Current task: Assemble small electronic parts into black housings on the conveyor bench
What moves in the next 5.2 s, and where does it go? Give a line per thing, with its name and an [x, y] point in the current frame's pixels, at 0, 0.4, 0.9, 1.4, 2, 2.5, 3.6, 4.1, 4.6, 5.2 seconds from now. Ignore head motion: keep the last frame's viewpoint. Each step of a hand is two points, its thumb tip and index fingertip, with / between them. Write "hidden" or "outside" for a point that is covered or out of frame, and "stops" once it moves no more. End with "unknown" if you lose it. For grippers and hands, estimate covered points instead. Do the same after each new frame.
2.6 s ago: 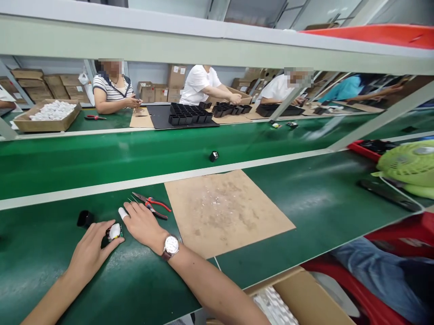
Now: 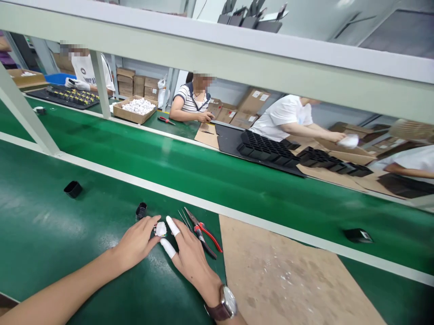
black plastic housing: [141, 211] [141, 211] [140, 210] [152, 226] [150, 227] [152, 229] [151, 231] [153, 233] stops
left hand: [158, 235]/[162, 218] [151, 224]/[158, 211] [143, 217]/[146, 195] [154, 233]/[161, 215] [155, 232]/[161, 216] [157, 236]/[163, 221] [159, 239]/[166, 221] [156, 238]/[160, 239] [157, 243]/[167, 223] [158, 241]/[165, 223]
right hand: [167, 239]/[165, 218] [162, 236]/[163, 216] [169, 237]/[167, 217] [172, 239]/[175, 221] [171, 240]/[171, 221] [171, 242]/[169, 224] [167, 244]/[161, 229] [171, 242]/[161, 236] [170, 240]/[163, 230] [167, 239]/[162, 236]

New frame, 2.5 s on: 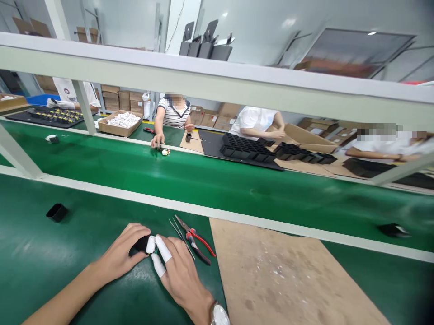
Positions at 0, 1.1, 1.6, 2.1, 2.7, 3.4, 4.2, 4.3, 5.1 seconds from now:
white-capped circuit board module: [151, 244] [150, 245] [149, 244] [148, 246] [151, 248] [162, 237] [151, 240] stops
left hand: [146, 251]/[152, 233] [149, 253]/[154, 233] [145, 253]/[150, 253] [147, 259]/[155, 235] [149, 256]/[154, 236] [140, 243]/[143, 226] [143, 246]/[147, 227] stops
right hand: [161, 255]/[156, 236] [157, 258]/[148, 242] [161, 255]/[150, 250] [159, 253]/[150, 243] [157, 252]/[152, 249] [173, 242]/[170, 240] [162, 253]/[155, 240] [161, 255]/[154, 242] [161, 256]/[154, 237]

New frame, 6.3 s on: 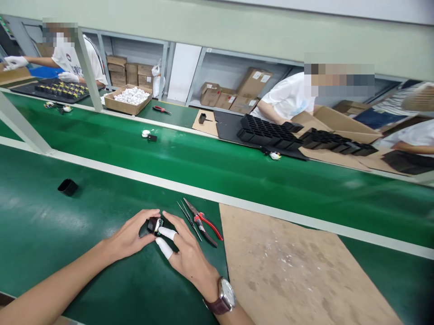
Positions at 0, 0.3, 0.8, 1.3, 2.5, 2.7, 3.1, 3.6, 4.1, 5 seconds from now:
thin metal tweezers: [190, 221] [190, 221] [180, 216] [170, 222] [170, 230] [171, 231] [171, 232] [170, 233] [173, 231] [173, 235]
left hand: [154, 233]/[159, 210] [153, 235]/[162, 214] [155, 236]/[163, 224] [155, 234]/[156, 218] [159, 236]/[162, 216] [159, 236]/[163, 216] stops
right hand: [163, 238]/[157, 227] [164, 236]/[160, 225] [192, 226]/[182, 219] [178, 229]/[172, 219] [177, 237]/[171, 240] [177, 238]/[172, 242] [177, 238]/[173, 242] [178, 240]/[175, 247] stops

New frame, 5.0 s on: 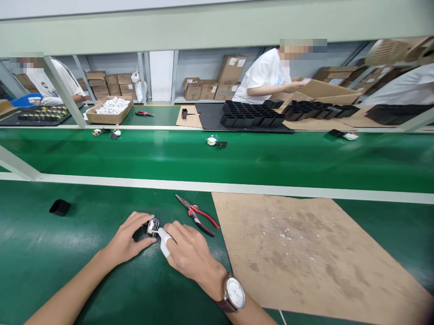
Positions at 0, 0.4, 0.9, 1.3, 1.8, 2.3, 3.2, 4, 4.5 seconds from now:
thin metal tweezers: [163, 234] [164, 231] [164, 232] [163, 231] [169, 218] [162, 217] stops
left hand: [154, 237]/[155, 217] [153, 236]/[154, 217] [154, 239]/[155, 218] [154, 239]/[156, 218] [150, 235]/[155, 217] [147, 235]/[152, 223] [147, 236]/[151, 224] [147, 237]/[149, 232] [146, 236]/[150, 232]
right hand: [169, 239]/[169, 247] [173, 238]/[173, 247] [171, 238]/[170, 247] [171, 238]/[171, 246] [178, 225]/[172, 228] [161, 232]/[152, 223] [157, 237]/[148, 228] stops

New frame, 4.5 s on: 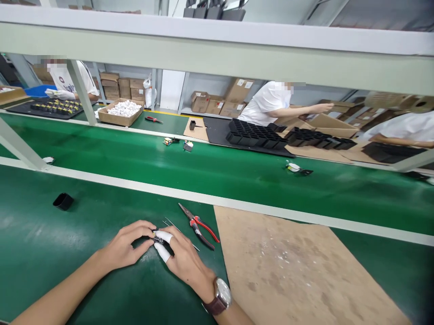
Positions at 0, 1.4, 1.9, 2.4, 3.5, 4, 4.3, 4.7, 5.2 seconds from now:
white-capped circuit board module: [158, 239] hidden hidden hidden [151, 229] [150, 226] [151, 229] [153, 231] [152, 227]
black plastic housing: [156, 239] [141, 212] [140, 214] [143, 218] [147, 231] stops
thin metal tweezers: [182, 235] [172, 229] [175, 226] [174, 225] [163, 236] [170, 226] [161, 237] [161, 236] [176, 221]
left hand: [149, 241]/[154, 237] [138, 209]/[137, 209] [137, 210]/[137, 211] [141, 216]/[138, 216] [144, 232]/[153, 223] [146, 230]/[150, 218] [146, 233]/[152, 222] [148, 236]/[156, 228] [148, 233]/[151, 226]
right hand: [161, 244]/[155, 233] [176, 230]/[172, 227] [186, 234]/[175, 234] [186, 234]/[176, 234] [171, 243]/[164, 243] [177, 235]/[169, 229] [170, 243]/[161, 242] [171, 243]/[162, 244] [184, 230]/[176, 227]

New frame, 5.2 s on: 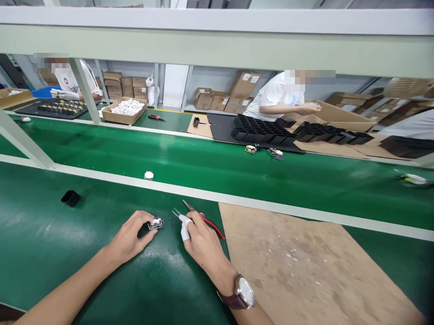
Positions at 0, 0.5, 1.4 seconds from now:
right hand: [189, 226]/[181, 223] [186, 223]/[179, 219] [166, 233]/[163, 219]

